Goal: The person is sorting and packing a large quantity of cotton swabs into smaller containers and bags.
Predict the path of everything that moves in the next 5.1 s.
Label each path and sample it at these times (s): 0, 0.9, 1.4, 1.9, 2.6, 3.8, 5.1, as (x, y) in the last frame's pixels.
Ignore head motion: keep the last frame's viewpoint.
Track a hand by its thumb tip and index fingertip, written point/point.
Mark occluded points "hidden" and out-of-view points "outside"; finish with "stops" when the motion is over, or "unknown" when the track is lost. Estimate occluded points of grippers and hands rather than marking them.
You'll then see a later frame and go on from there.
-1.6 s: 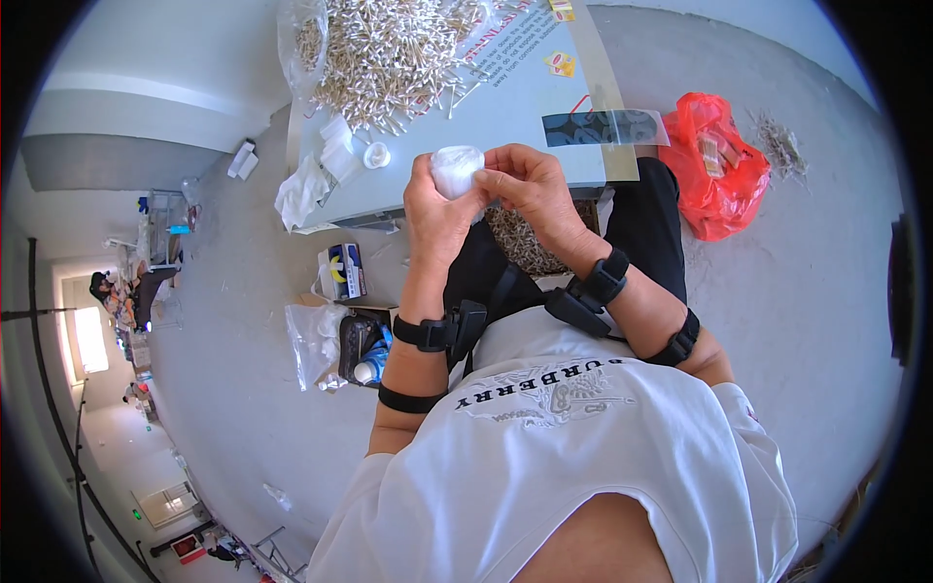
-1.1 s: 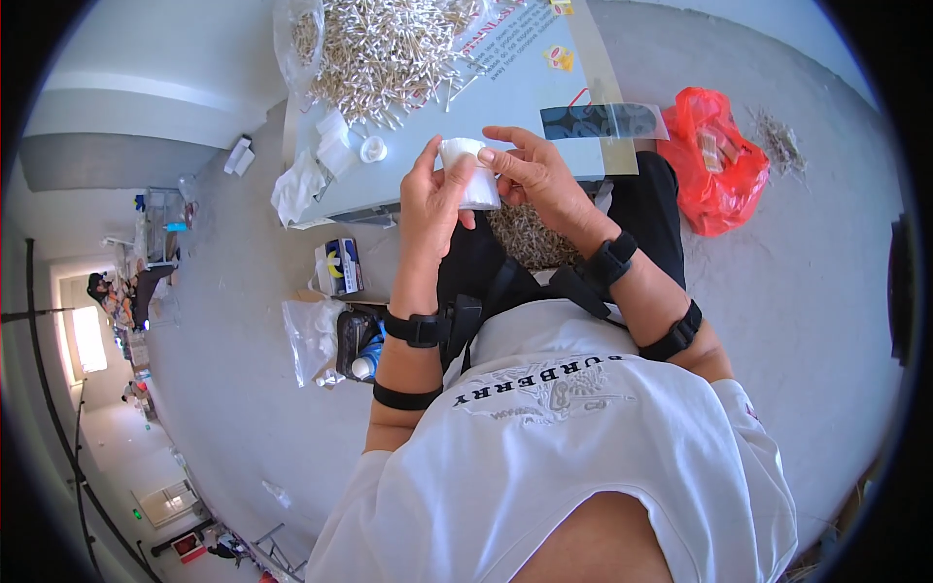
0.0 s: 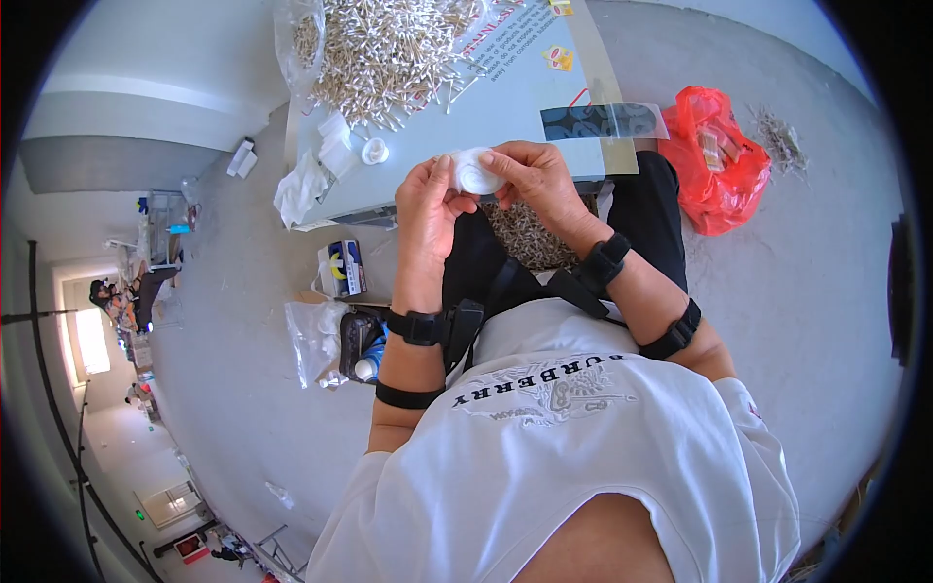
white plastic-wrapped swab container: (474, 171) (466, 167) (470, 166) (478, 161) (426, 186) (303, 137) (296, 125)
left hand: (439, 157)/(454, 159) (473, 180)/(435, 147) (470, 181)/(437, 143) (472, 165)/(440, 132) (427, 170)/(430, 158) (294, 151)/(293, 126) (417, 148)/(403, 141)
right hand: (487, 152)/(479, 165) (487, 149)/(476, 162) (492, 147)/(477, 151) (499, 145)/(480, 145) (458, 217)/(438, 163) (543, 176)/(552, 182) (537, 165)/(545, 173)

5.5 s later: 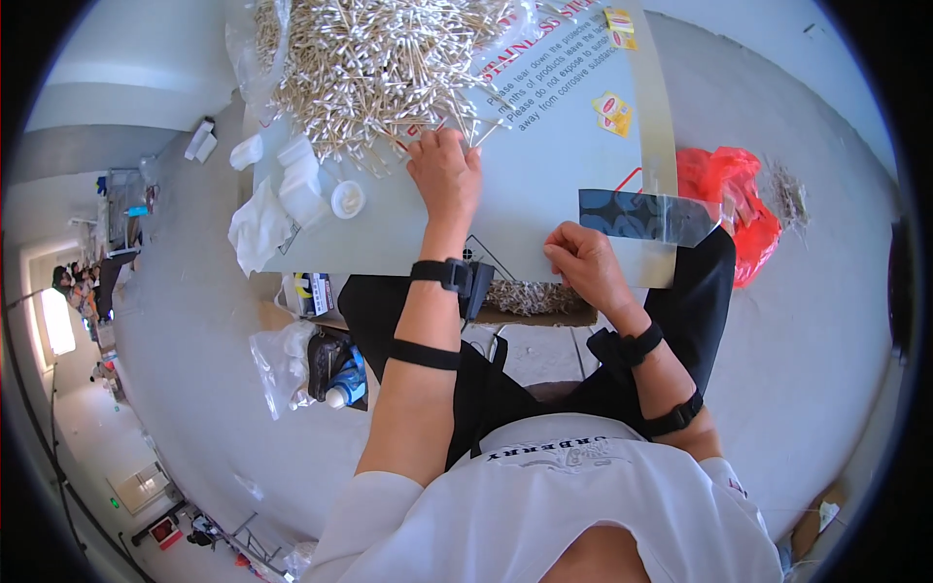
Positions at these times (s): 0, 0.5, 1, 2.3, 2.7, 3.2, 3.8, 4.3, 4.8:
small bunch of cotton swabs: hidden (506, 174) (524, 203) (534, 221) stops
wooden cotton swab: hidden hidden (537, 137) (534, 170) (546, 160) (530, 160) (545, 156) stops
left hand: (473, 152)/(460, 142) (462, 144)/(465, 119) (501, 163)/(502, 156) (485, 188)/(486, 176) (501, 204)/(504, 196) (500, 203)/(496, 180) (513, 220)/(513, 200) (518, 215)/(517, 202) (514, 227)/(518, 217)
right hand: (550, 249)/(553, 253) (531, 182)/(528, 152) (548, 207)/(551, 203) (545, 158)/(550, 155) (565, 164)/(571, 161) (545, 197)/(548, 192) (545, 191)/(549, 187) (546, 182)/(549, 180) (553, 174)/(555, 167)

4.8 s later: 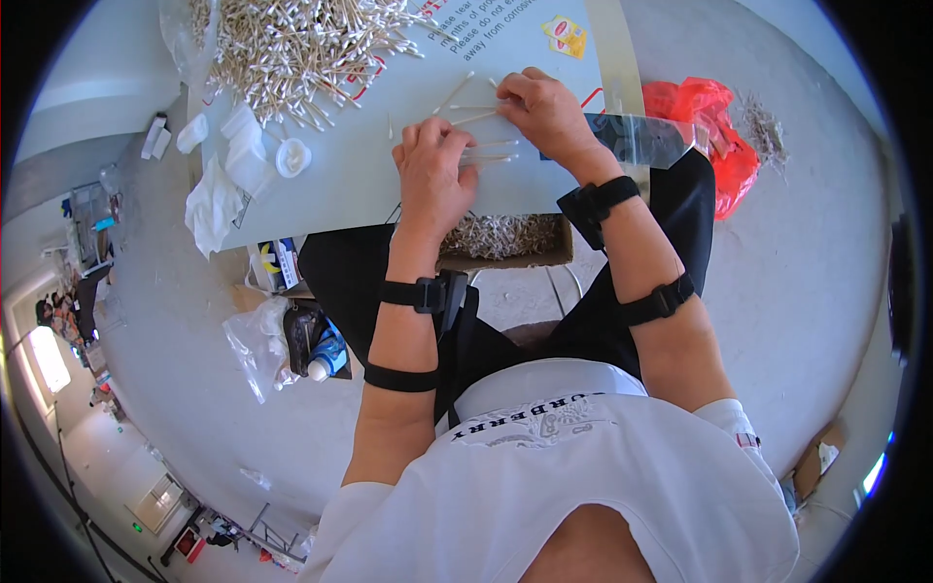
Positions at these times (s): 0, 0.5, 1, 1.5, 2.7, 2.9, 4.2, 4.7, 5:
small bunch of cotton swabs: (491, 157) (494, 158) (494, 157) (488, 159) (490, 143) (487, 141) stops
wooden cotton swab: (496, 86) (496, 86) (501, 92) (499, 110) (492, 116) stops
wooden cotton swab: (453, 93) (453, 93) (453, 93) (453, 93) (453, 93) (451, 92) (472, 106) stops
left hand: (468, 162)/(471, 151) (478, 165)/(464, 124) (481, 171)/(473, 135) (410, 144)/(393, 127) (469, 235)/(461, 234) (443, 128)/(430, 121) (398, 94)/(399, 98) (413, 84)/(416, 63) (401, 31)/(402, 3)
right hand: (506, 103)/(508, 97) (501, 114)/(500, 104) (515, 108)/(522, 101) (525, 118)/(527, 115) (509, 152)/(508, 132) (508, 152)/(506, 128) (411, 313)/(405, 292) (515, 151)/(520, 120) (507, 158)/(511, 123)

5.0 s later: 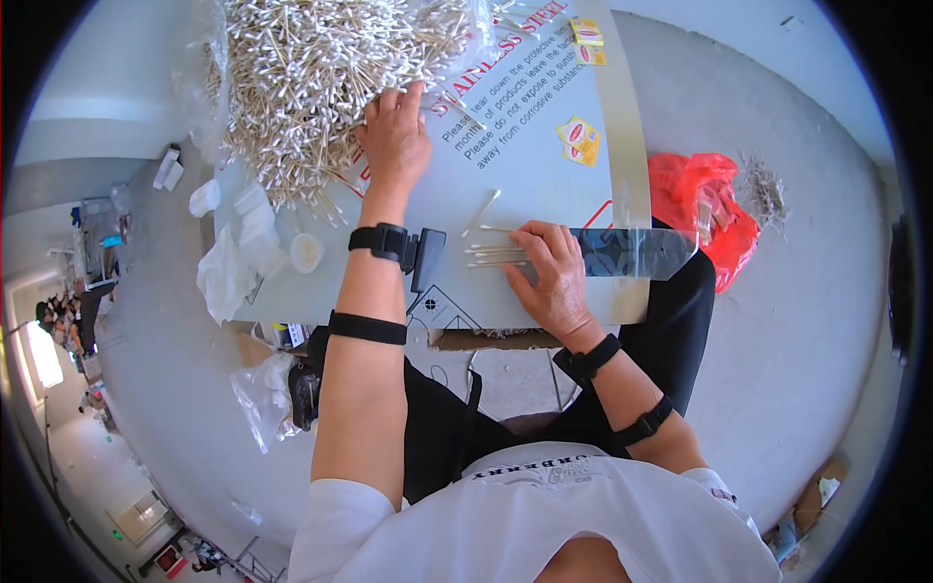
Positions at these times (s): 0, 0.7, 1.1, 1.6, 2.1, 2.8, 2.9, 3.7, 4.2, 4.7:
white tissue: (224, 277) (224, 277) (224, 277) (224, 277) (231, 257) (420, 204) (423, 175) (460, 140) (448, 221) (447, 218)
small bunch of cotton swabs: (499, 255) (500, 252) (499, 257) (491, 255) (515, 263) (500, 269) (500, 269) (500, 281) (523, 268) (523, 268)
wooden cotton swab: hidden hidden hidden hidden hidden hidden hidden (539, 135) (530, 131) (521, 205)
left hand: (417, 119)/(419, 88) (438, 115)/(454, 88) (446, 85)/(460, 61) (319, 238)/(313, 224) (240, 276)/(234, 272) (454, 217)/(455, 184) (458, 183)/(458, 145) (481, 142)/(510, 116) (476, 223)/(503, 194) (476, 218)/(495, 185)
right hand: (515, 268)/(521, 236) (519, 262)/(527, 224) (515, 263)/(522, 225) (499, 277)/(486, 228) (525, 270)/(521, 233) (513, 275)/(518, 263) (516, 275)/(520, 263) (518, 283)/(521, 274) (543, 188)/(556, 170) (544, 227)/(547, 209)

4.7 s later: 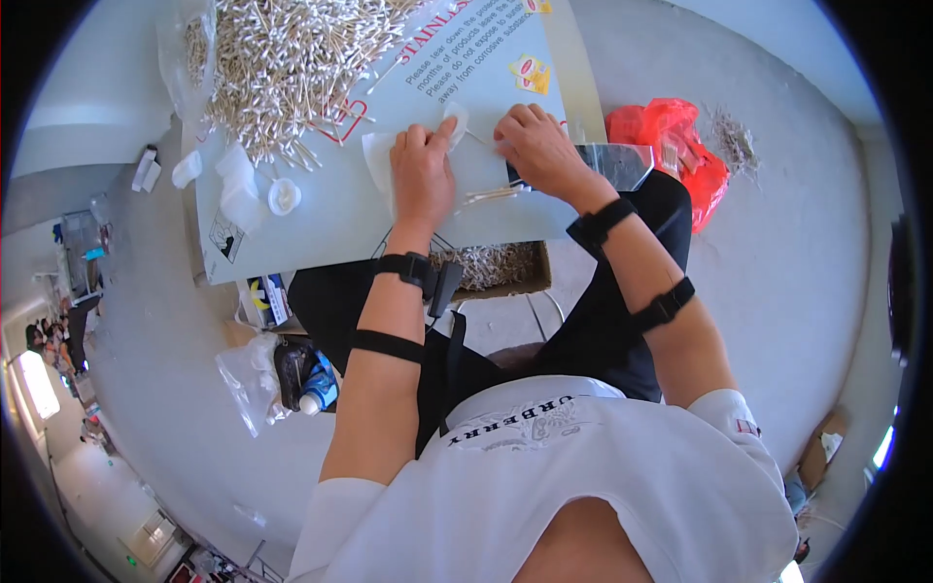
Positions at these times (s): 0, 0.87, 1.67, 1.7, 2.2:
white tissue: (411, 150) (391, 171) (409, 156) (411, 153) (427, 103)
left hand: (440, 154)/(455, 121) (441, 153)/(432, 137) (481, 148)/(442, 113) (484, 145)/(446, 108) (502, 101)/(472, 64)
right hand: (504, 155)/(506, 138) (501, 138)/(508, 130) (516, 155)/(520, 147) (516, 156)/(521, 148) (509, 172)/(512, 162)

